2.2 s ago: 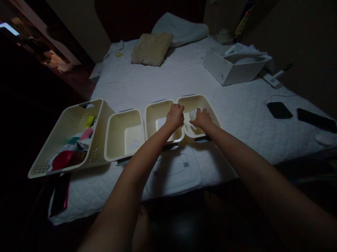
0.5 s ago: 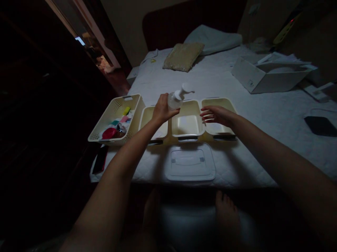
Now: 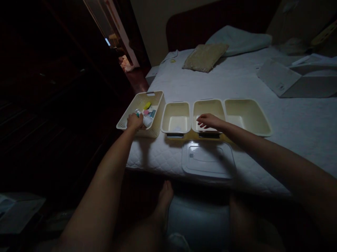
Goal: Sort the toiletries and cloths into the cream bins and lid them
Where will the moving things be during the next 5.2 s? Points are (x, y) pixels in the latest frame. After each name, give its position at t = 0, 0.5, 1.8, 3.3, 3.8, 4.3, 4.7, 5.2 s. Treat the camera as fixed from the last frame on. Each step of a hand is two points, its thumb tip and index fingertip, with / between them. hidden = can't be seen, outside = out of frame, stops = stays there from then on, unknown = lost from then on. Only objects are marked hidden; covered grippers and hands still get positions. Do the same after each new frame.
clear pump bottle with white top: (146, 120) (145, 120) (145, 120) (149, 126) (148, 123) (144, 106) (153, 113) (156, 115)
left hand: (141, 111)/(136, 115) (148, 128)/(145, 130) (144, 127)/(144, 130) (140, 120)/(140, 123) (139, 120)/(139, 124) (137, 119)/(138, 122) (137, 119)/(138, 123) (138, 116)/(140, 117)
right hand: (198, 119)/(197, 122) (182, 128)/(183, 128) (152, 122)/(152, 119) (141, 122)/(143, 119) (141, 120)/(146, 118) (140, 98)/(143, 101) (149, 106)/(153, 110) (155, 108)/(156, 113)

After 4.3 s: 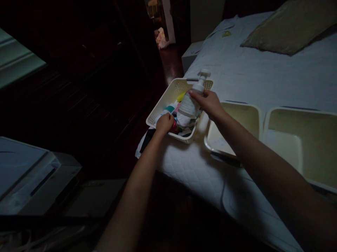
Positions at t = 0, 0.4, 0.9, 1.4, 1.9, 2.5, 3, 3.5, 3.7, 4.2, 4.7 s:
clear pump bottle with white top: (191, 104) (205, 118) (207, 121) (219, 122) (215, 132) (210, 126) (213, 130) (215, 131) (213, 132) stops
left hand: (172, 115)/(172, 119) (173, 116)/(172, 120) (175, 114)/(177, 114) (217, 141)/(208, 124) (218, 151)/(203, 132) (202, 139)/(202, 133) (198, 137)/(206, 133) (210, 142)/(202, 130) (220, 149)/(205, 132) (211, 143)/(205, 131) (201, 138)/(209, 132)
right hand: (190, 91)/(190, 94) (204, 108)/(203, 111) (211, 111)/(206, 116) (224, 111)/(218, 115) (218, 125)/(212, 122) (225, 122)/(218, 118) (221, 127)/(214, 121) (217, 129)/(216, 121) (214, 129)/(213, 121) (224, 124)/(217, 119) (225, 126)/(211, 125)

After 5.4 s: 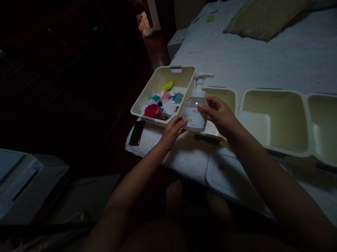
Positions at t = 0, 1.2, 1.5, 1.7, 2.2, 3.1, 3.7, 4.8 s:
clear pump bottle with white top: (196, 111) (192, 115) (186, 114) (185, 113) (191, 116) (194, 114) (189, 113) (195, 118)
left hand: (186, 119)/(187, 116) (189, 124)/(184, 120) (177, 119)/(185, 116) (173, 117)/(185, 115) (178, 119)/(189, 117) (201, 131)/(187, 111) (194, 124)/(182, 112) (187, 119)/(189, 118)
right hand: (198, 105)/(199, 102) (201, 100)/(202, 105) (201, 103)/(199, 108) (200, 105)/(195, 110) (196, 109)/(190, 111) (190, 113)/(199, 105) (200, 101)/(199, 103) (198, 113)/(198, 111)

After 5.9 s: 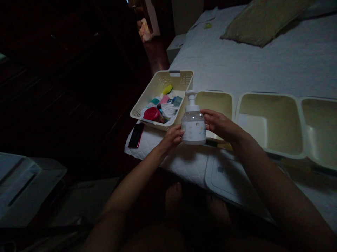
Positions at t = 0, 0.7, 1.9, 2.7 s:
left hand: (185, 130)/(190, 126) (193, 130)/(187, 122) (191, 134)/(189, 125) unknown
right hand: (203, 117)/(196, 113) (199, 115)/(202, 111) (195, 116)/(196, 115) unknown

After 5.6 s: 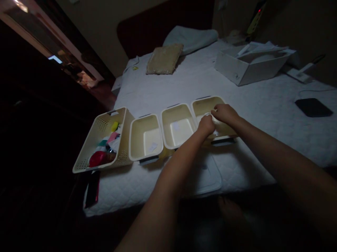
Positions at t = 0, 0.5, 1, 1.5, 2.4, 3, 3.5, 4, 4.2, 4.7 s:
red patterned canister with lid: (101, 159) (101, 159) (101, 159) (101, 159) (100, 161) (95, 140) (136, 108) (157, 118) (158, 116) (152, 110)
left hand: (211, 122)/(215, 118) (140, 131)/(143, 128) (97, 157)/(98, 153) (84, 164)/(87, 161) (88, 166)/(93, 161) (88, 155)/(90, 148) (118, 113)/(125, 117) (148, 109)/(156, 112) (155, 116)/(159, 116) (137, 104)/(151, 104)
right hand: (212, 112)/(214, 111) (166, 122)/(167, 117) (116, 150)/(118, 145) (96, 163)/(97, 156) (101, 168)/(100, 156) (93, 149)/(92, 130) (129, 107)/(132, 102) (151, 116)/(151, 117) (153, 111)/(155, 112) (157, 103)/(158, 109)

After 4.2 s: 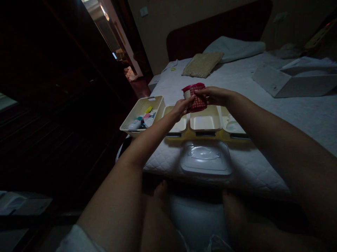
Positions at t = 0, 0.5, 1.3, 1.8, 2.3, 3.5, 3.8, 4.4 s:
red patterned canister with lid: (195, 98) (192, 93) (199, 97) (195, 98) (191, 99) (203, 103) (200, 104) (195, 103)
left hand: (195, 96)/(196, 99) (186, 85)/(193, 89) (194, 93)/(195, 97) (190, 89)/(193, 93) (189, 87)/(195, 95) (206, 99)/(201, 103) (208, 102)/(203, 103) (200, 98)/(196, 100)
right hand: (194, 93)/(194, 95) (200, 86)/(197, 93) (199, 91)/(200, 94) (191, 94)/(193, 93) (194, 87)/(195, 90) (198, 93)/(201, 95) (194, 94)/(198, 96) (199, 88)/(200, 93)

